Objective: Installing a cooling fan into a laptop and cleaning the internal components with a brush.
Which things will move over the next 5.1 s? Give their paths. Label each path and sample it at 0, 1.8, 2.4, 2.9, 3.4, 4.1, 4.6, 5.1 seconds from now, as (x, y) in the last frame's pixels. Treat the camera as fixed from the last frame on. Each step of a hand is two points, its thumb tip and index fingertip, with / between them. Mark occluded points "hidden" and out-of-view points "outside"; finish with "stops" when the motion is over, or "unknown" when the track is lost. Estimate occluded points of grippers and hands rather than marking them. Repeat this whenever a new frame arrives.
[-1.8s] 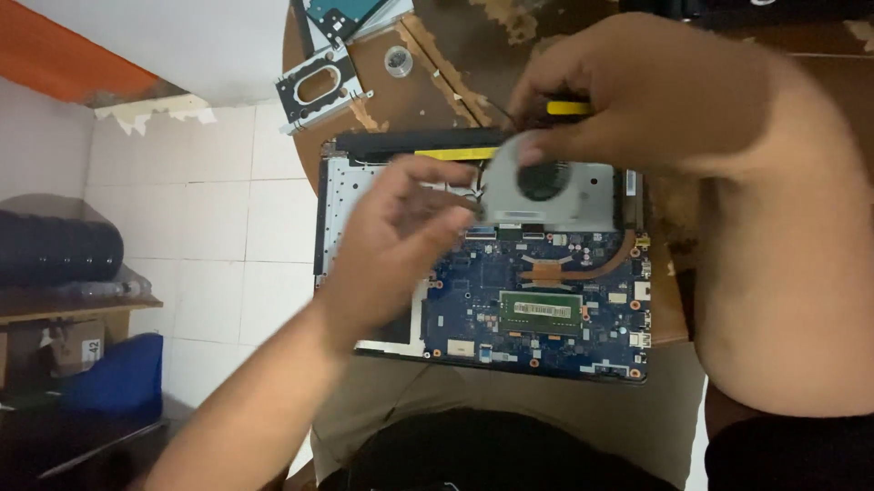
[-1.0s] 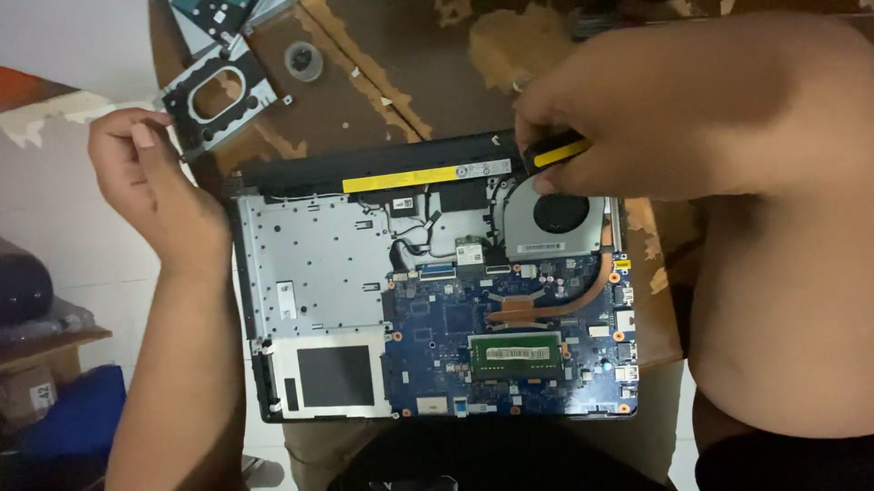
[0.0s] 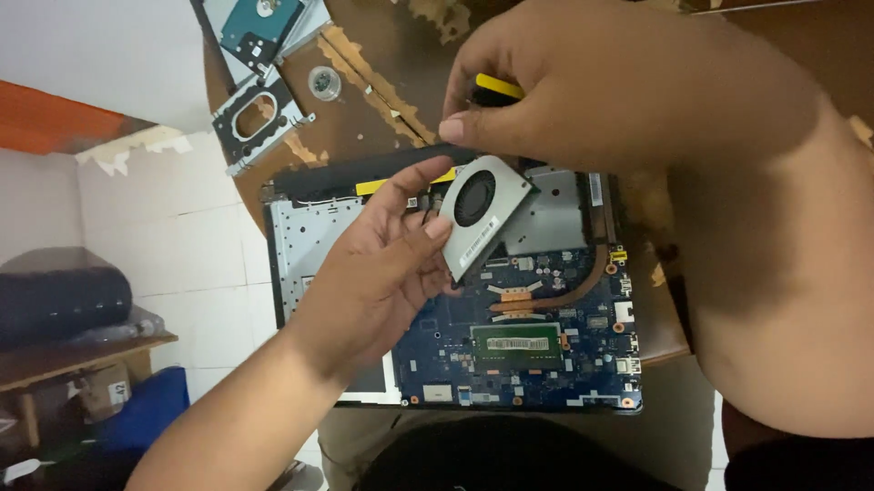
silver laptop cooling fan: (481, 211) (519, 190) (522, 188) (527, 188) (535, 187) (546, 201) (552, 201) (554, 203)
yellow and black screwdriver: (498, 89) hidden hidden hidden hidden (652, 217) (639, 222) (649, 216)
left hand: (441, 218)/(448, 166) (526, 245)/(511, 143) (534, 244)/(529, 137) (536, 238)/(526, 141) (546, 240)/(534, 149) (554, 253)/(542, 158) (560, 251)/(547, 157) (563, 253)/(548, 164)
right hand: (452, 122)/(468, 132) (566, 117)/(558, 94) (637, 133)/(635, 115) unknown

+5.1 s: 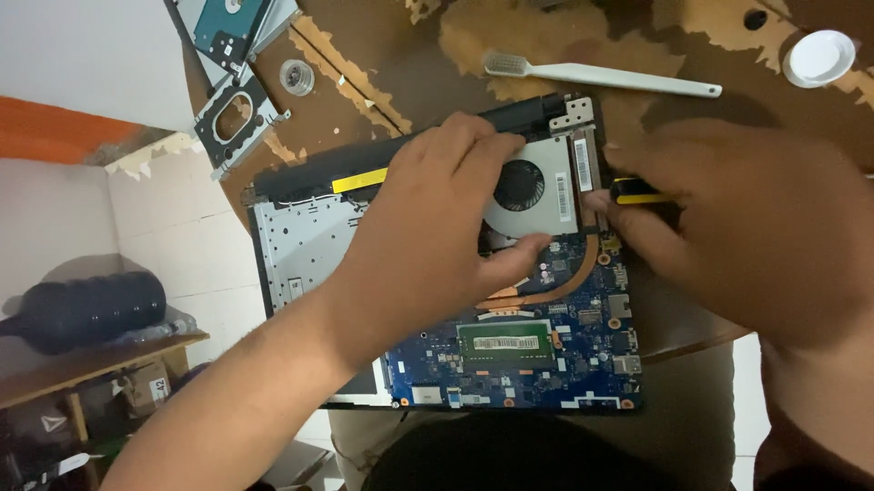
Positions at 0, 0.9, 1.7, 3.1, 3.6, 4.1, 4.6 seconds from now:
opened laptop with exposed motherboard: (442, 266) (442, 266) (442, 266) (464, 262) (473, 272) (475, 270) (473, 264)
left hand: (542, 242)/(519, 145) (539, 245)/(511, 147) (548, 241)/(539, 136) (185, 237)/(229, 171) (162, 249)/(250, 168) (192, 219)/(253, 164) (170, 246)/(254, 168)
right hand: (605, 202)/(615, 173) (604, 206)/(619, 152) (597, 208)/(617, 150) (554, 249)/(530, 156) (539, 250)/(523, 153) (542, 251)/(515, 169) (534, 251)/(511, 154)

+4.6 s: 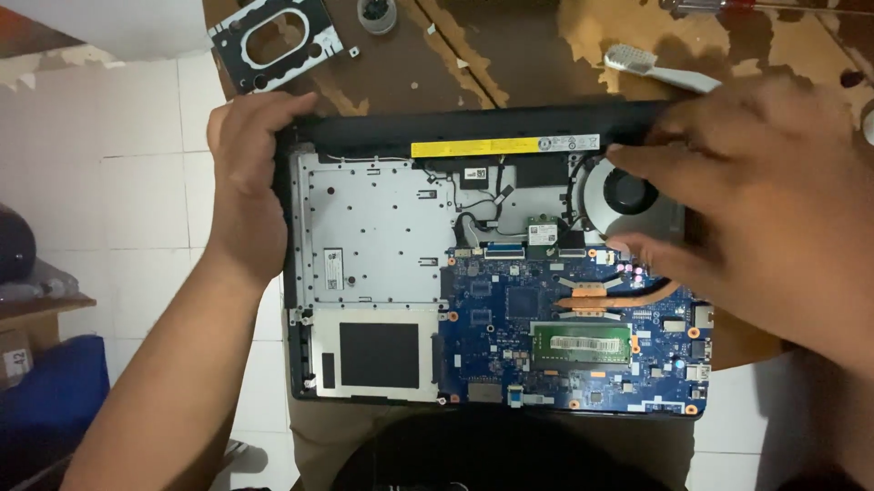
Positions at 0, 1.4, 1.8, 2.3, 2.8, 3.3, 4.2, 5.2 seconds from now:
silver laptop cooling fan: (632, 199) (630, 207) (625, 218) (627, 225) (630, 225) (623, 213) stops
opened laptop with exposed motherboard: (497, 258) (519, 258) (508, 260) (510, 258) (507, 256) (508, 263) (528, 257) (528, 257)
left hand: (233, 183)/(315, 107) (271, 180)/(310, 116) (272, 178)/(309, 120) (263, 179)/(309, 122) (267, 176)/(309, 127) (357, 184)/(368, 141) (598, 226)/(611, 238) (637, 248)/(623, 267)
right hand: (624, 254)/(621, 152) (679, 244)/(659, 168) (676, 253)/(693, 214) (671, 269)/(733, 188) (671, 253)/(660, 180) (659, 261)/(648, 161) (663, 250)/(645, 156) (657, 253)/(644, 161)

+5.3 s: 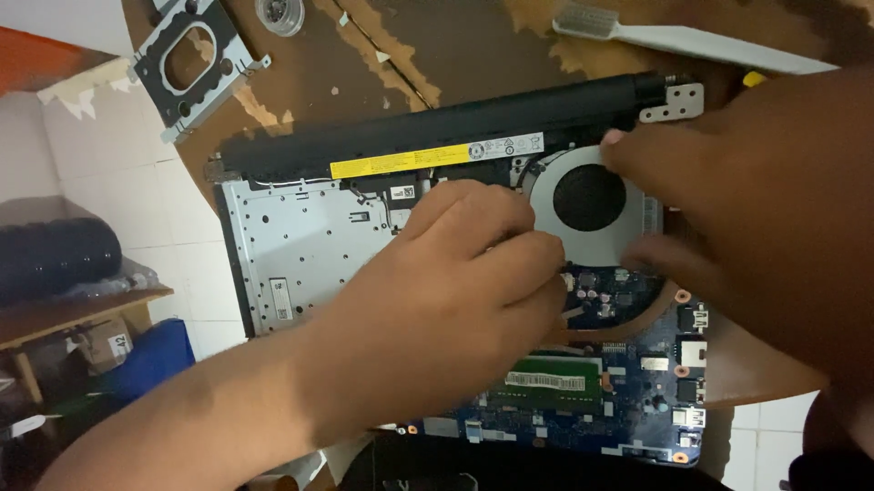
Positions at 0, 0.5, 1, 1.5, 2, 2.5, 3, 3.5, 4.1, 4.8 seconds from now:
left hand: (556, 277)/(536, 301) (557, 283)/(540, 293) (560, 277)/(541, 295) (553, 275)/(550, 287) (578, 287)/(548, 302) (566, 275)/(550, 291) (554, 273)/(559, 276) (565, 279)/(544, 302) (577, 276)/(553, 285) (548, 275)/(559, 283)
right hand: (638, 256)/(614, 137) (635, 257)/(614, 138) (640, 259)/(610, 142) (631, 258)/(611, 143) (636, 249)/(630, 171) (648, 257)/(677, 206) (637, 249)/(668, 208) (633, 256)/(665, 198) (636, 251)/(680, 202) (632, 247)/(663, 177)

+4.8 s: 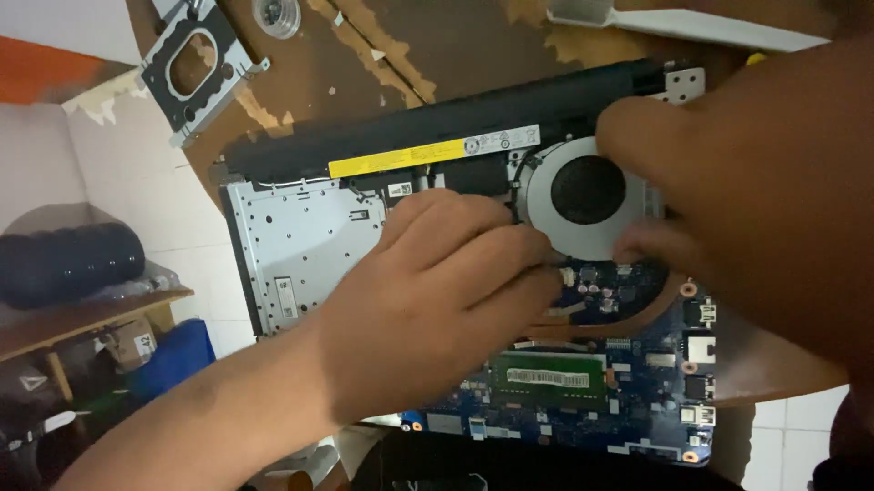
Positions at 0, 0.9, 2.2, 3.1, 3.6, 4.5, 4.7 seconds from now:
opened laptop with exposed motherboard: (468, 265) (468, 265) (447, 267) (447, 278) (442, 279) (369, 340) (365, 341)
left hand: (540, 269)/(551, 277) (546, 261)/(550, 263) (129, 221)/(204, 163) (104, 240)/(223, 173) (104, 226)/(222, 166) (129, 214)/(186, 158) (133, 216)/(190, 158)
right hand: (634, 240)/(664, 166) (634, 234)/(661, 165) (647, 277)/(578, 147) (623, 283)/(569, 164) outside (756, 64)/(760, 21) (801, 199)/(796, 145)

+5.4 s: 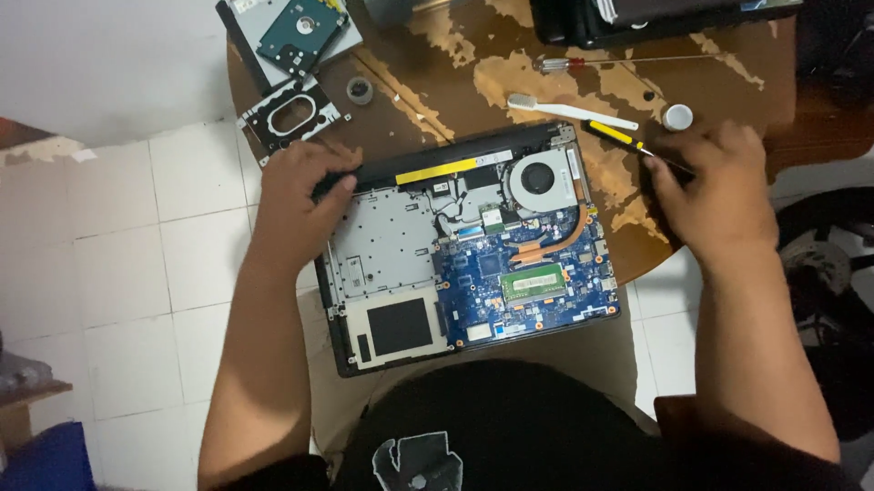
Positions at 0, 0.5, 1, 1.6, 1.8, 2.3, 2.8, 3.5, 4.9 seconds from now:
white toothbrush: (572, 112) (540, 105) (549, 142) (509, 188) (503, 176) (493, 184) (493, 217) (502, 224) (467, 258)
opened laptop with exposed motherboard: (460, 248) (456, 247) (446, 241) stops
left hand: (351, 179)/(359, 162) (347, 154)/(366, 165) (342, 161)/(359, 161) stops
right hand: (653, 162)/(659, 137) (567, 113)/(559, 95) (570, 157)/(572, 140) (557, 195)/(521, 177) (554, 190)/(518, 174) (541, 199)/(508, 177) (535, 226)/(506, 214) (543, 235)/(516, 219) (506, 257)/(477, 247)

